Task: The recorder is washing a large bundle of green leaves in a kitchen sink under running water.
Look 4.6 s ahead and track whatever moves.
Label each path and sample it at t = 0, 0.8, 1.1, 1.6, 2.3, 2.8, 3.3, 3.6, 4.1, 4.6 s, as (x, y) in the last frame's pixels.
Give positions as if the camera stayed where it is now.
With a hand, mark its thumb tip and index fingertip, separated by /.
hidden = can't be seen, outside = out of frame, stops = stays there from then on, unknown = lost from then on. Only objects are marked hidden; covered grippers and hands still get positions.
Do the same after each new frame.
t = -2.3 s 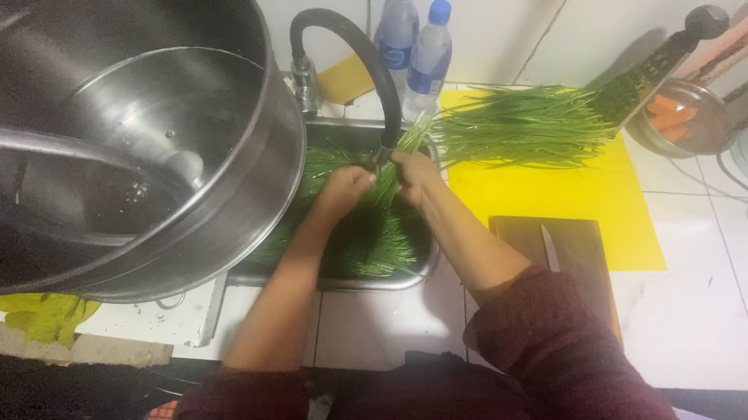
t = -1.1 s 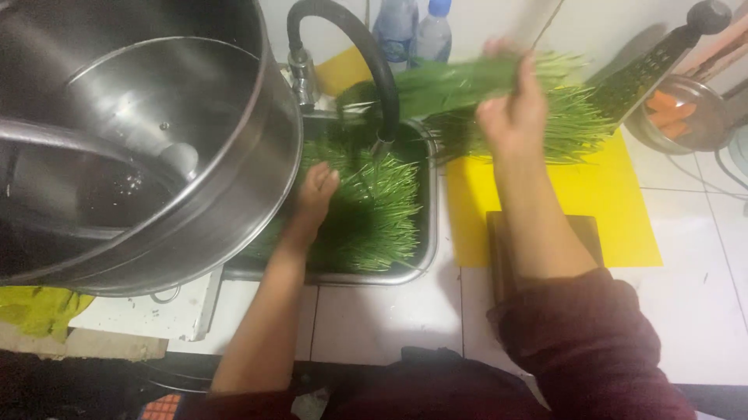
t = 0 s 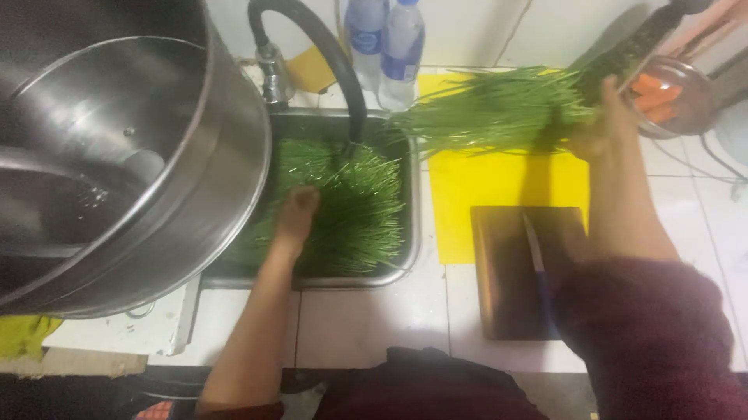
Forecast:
bunch of long green chives: hidden hidden hidden (364, 190) (359, 186) (359, 195) (353, 190) (324, 194) (350, 190) (353, 184)
left hand: (317, 196)/(312, 190) (367, 256)/(384, 245) (382, 239)/(384, 235) (374, 197)/(381, 194) (359, 197)/(361, 195) (367, 207)/(368, 207) (344, 190)/(354, 187) (312, 187)/(303, 181) (341, 183)/(364, 189) (328, 175)/(374, 181)
right hand: (604, 78)/(584, 89) (469, 188)/(463, 182) (446, 192)/(437, 190) (365, 192)/(370, 179) (362, 183)/(362, 165) (369, 189)/(361, 183) (380, 181)/(373, 178) (440, 160)/(427, 161) (353, 181)/(337, 190) (356, 178)/(338, 190)

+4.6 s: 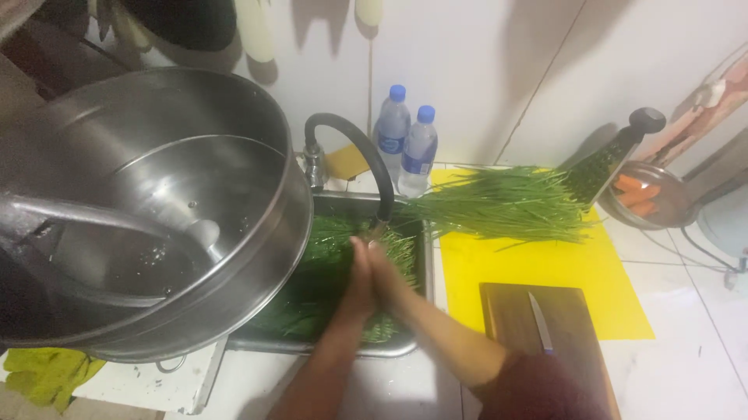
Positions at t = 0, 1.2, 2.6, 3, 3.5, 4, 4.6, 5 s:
bunch of long green chives: (369, 251) (431, 222) (504, 196) hidden hidden hidden hidden hidden
left hand: (349, 241)/(388, 248) (373, 266)/(373, 279) (335, 309)/(327, 289) (408, 308)/(411, 268) (353, 261)/(355, 257) (370, 314)/(366, 308) (359, 343)/(354, 306) (359, 341)/(361, 307)
right hand: (374, 244)/(358, 254) (495, 162)/(488, 168) (575, 191)/(589, 184) (517, 223)/(519, 214) (525, 241)/(521, 238) (499, 258)/(492, 258) (474, 279)/(470, 279) (386, 318)/(384, 306)

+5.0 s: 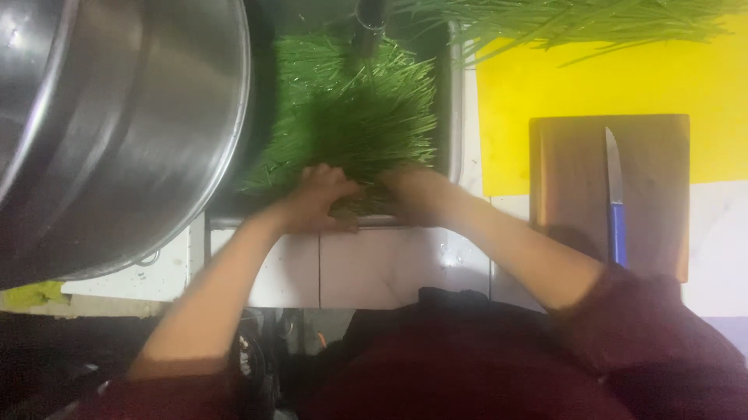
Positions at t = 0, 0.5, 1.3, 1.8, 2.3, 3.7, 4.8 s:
bunch of long green chives: hidden (360, 199) (331, 185) (306, 190) (369, 160) (392, 152) (394, 151)
left hand: (357, 234)/(360, 191) (356, 236)/(351, 193) (292, 169)/(284, 173) (259, 145)/(247, 155) (316, 104)/(352, 107) (386, 159)/(394, 150) (389, 159)/(398, 149)
right hand: (389, 207)/(387, 191) (380, 208)/(382, 201) (406, 172)/(405, 155) (385, 147)/(373, 125) (359, 151)/(369, 124) (399, 156)/(400, 149) (399, 157)/(402, 138)

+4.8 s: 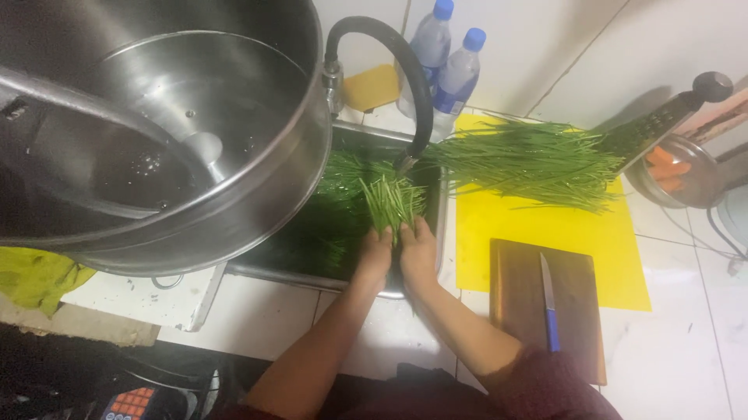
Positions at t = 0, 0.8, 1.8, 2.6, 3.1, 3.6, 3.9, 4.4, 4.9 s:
bunch of long green chives: (395, 222) (393, 228) (395, 229) (397, 195) (404, 188) (390, 184) (383, 203) (391, 206) (397, 207)
left hand: (388, 228)/(394, 223) (400, 231)/(397, 217) (405, 232)/(404, 228) (383, 203)/(381, 183) (362, 199)/(353, 177) (383, 201)/(371, 188) (389, 208)/(370, 183) (391, 203)/(381, 194) (381, 194)/(386, 193)
right hand: (404, 225)/(406, 213) (392, 198)/(396, 184) (395, 178)/(392, 187) (387, 178)/(389, 171) (418, 160)/(423, 156) (399, 157)/(394, 155) (379, 170)/(378, 169) (401, 187)/(396, 185) (400, 197)/(399, 189)

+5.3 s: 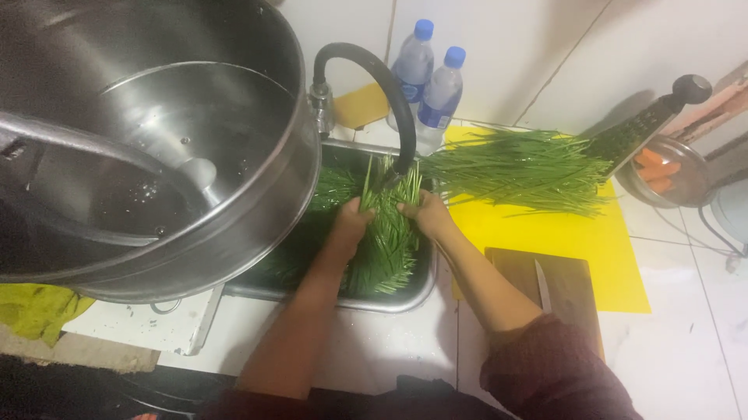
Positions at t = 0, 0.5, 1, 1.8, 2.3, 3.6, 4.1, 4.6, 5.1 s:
bunch of long green chives: (389, 219) (371, 208) (372, 201) (372, 191) (375, 194) (372, 193) (376, 195) (379, 219) (391, 224)
left hand: (374, 211)/(375, 209) (372, 185)/(374, 183) (360, 159)/(365, 163) (349, 140)/(356, 154) (352, 143)/(356, 150) (349, 141)/(350, 146) (384, 173)/(368, 161) (352, 195)/(391, 195) (358, 203)/(385, 201)
right hand: (399, 207)/(401, 200) (376, 220)/(369, 195) (399, 236)/(402, 231) (418, 253)/(413, 242) (395, 237)/(397, 236) (416, 241)/(420, 240) (397, 230)/(395, 228) (396, 195)/(386, 193) (380, 195)/(377, 197)

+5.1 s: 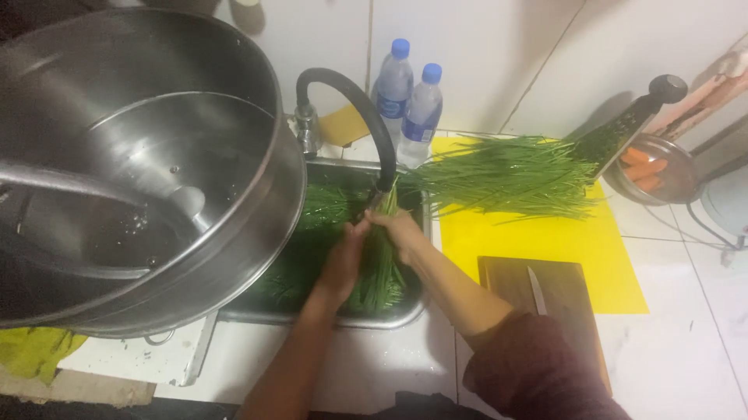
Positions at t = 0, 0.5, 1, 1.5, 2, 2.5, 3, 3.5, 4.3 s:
bunch of long green chives: (381, 239) (450, 145) (507, 154) (505, 161) hidden hidden hidden hidden hidden
single green chive stalk: hidden hidden hidden hidden hidden (391, 229) (382, 231) (357, 224) hidden
left hand: (344, 222)/(373, 218) (310, 237)/(324, 237) (329, 240)/(334, 237) (396, 249)/(395, 253) (401, 248)/(401, 245) (389, 224)/(399, 230) (369, 218)/(368, 217) (308, 192)/(304, 191) (396, 206)/(381, 191)
right hand: (368, 212)/(365, 214) (510, 104)/(490, 107) (579, 126)/(565, 123) (553, 214)/(559, 203) (487, 254)/(484, 247) (427, 283)/(421, 263) (413, 269)/(410, 279) (411, 266)/(404, 274) (448, 276)/(447, 262)

